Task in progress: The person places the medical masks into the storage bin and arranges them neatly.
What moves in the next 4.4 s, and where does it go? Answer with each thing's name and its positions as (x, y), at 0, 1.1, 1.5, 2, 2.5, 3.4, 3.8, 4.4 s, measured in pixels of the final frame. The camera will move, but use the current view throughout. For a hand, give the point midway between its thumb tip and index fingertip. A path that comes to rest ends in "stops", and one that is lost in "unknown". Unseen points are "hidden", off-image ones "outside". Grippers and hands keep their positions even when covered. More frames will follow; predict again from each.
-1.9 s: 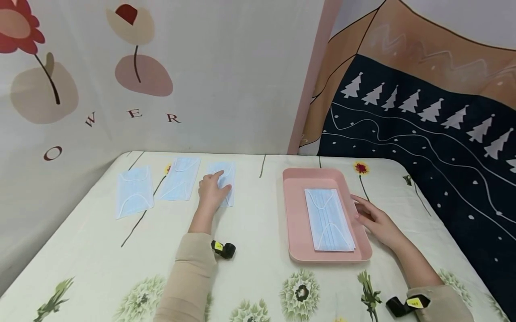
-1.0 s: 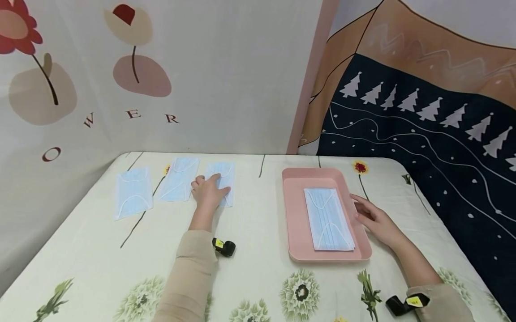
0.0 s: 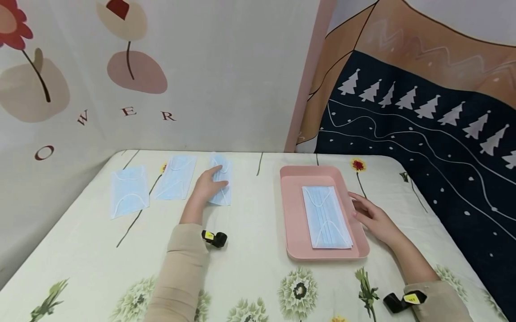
light blue medical mask: (220, 180) (231, 164) (246, 161) (256, 160) (274, 167) (314, 197) (322, 204) (327, 210)
left hand: (216, 174) (221, 159) (236, 156) (248, 156) (266, 162) (307, 190) (315, 199) (319, 204)

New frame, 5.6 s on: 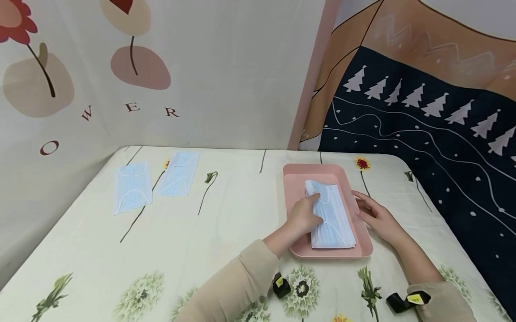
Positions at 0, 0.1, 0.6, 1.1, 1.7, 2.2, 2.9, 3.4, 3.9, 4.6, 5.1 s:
left hand: (313, 207) (315, 206) (315, 206) (313, 209) (302, 194) (256, 180) (189, 167) (170, 164) (166, 169) (166, 168) (172, 169)

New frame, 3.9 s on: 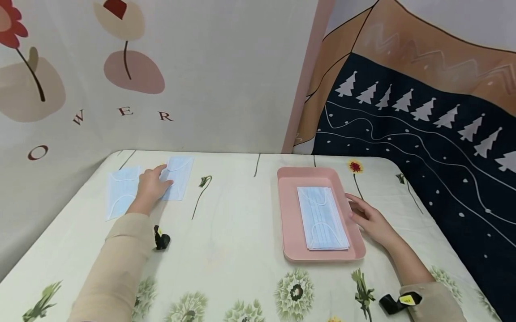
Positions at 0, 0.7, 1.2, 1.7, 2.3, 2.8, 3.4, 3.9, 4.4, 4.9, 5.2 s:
light blue medical mask: (175, 178) (175, 178) (175, 179) (176, 178) (190, 174) (208, 171) (239, 173) (262, 176) (287, 187) (306, 196) (314, 201)
left hand: (160, 173) (160, 172) (166, 173) (165, 173) (178, 168) (196, 167) (225, 169) (249, 172) (274, 182) (295, 191) (302, 195)

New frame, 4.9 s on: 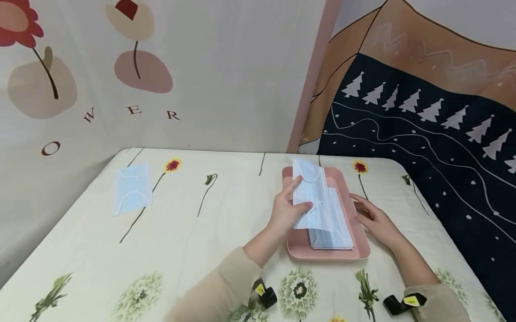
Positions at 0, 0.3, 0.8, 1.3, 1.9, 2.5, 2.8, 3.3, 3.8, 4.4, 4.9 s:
light blue medical mask: (311, 195) (320, 200) (325, 206) (328, 211) (329, 217) (326, 220) stops
left hand: (300, 190) (308, 195) (314, 201) (316, 204) (316, 211) (312, 216) (312, 217) (315, 214) (293, 202) (225, 187) (171, 187)

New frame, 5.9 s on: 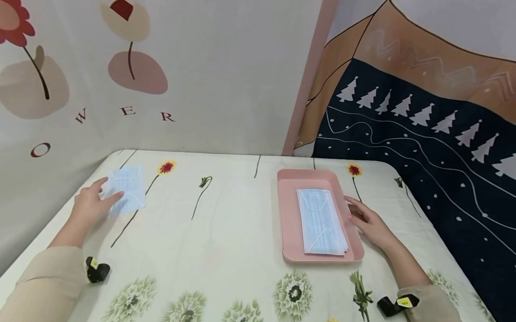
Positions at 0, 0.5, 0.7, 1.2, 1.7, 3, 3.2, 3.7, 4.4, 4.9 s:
light blue medical mask: (127, 191) (126, 191) (125, 191) (127, 191) (129, 192) (136, 178) (145, 177) (174, 174) (227, 177) (264, 185)
left hand: (103, 185) (104, 189) (103, 190) (108, 189) (110, 190) (117, 174) (126, 172) (155, 171) (210, 172) (246, 180)

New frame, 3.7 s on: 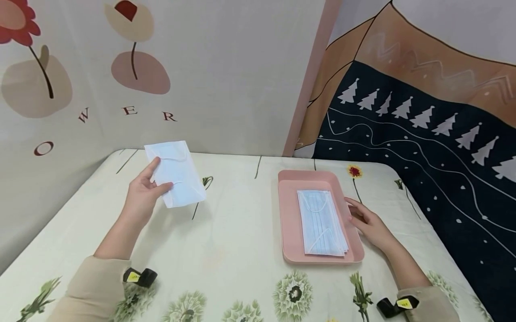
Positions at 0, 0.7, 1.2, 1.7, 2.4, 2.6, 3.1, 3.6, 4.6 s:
light blue medical mask: (176, 174) (228, 176) (265, 185) (295, 198) (316, 211) (317, 212) (320, 217) (322, 221) (322, 222)
left hand: (157, 171) (211, 172) (247, 180) (278, 191) (301, 202) (303, 203) (305, 207) (303, 213) (306, 218)

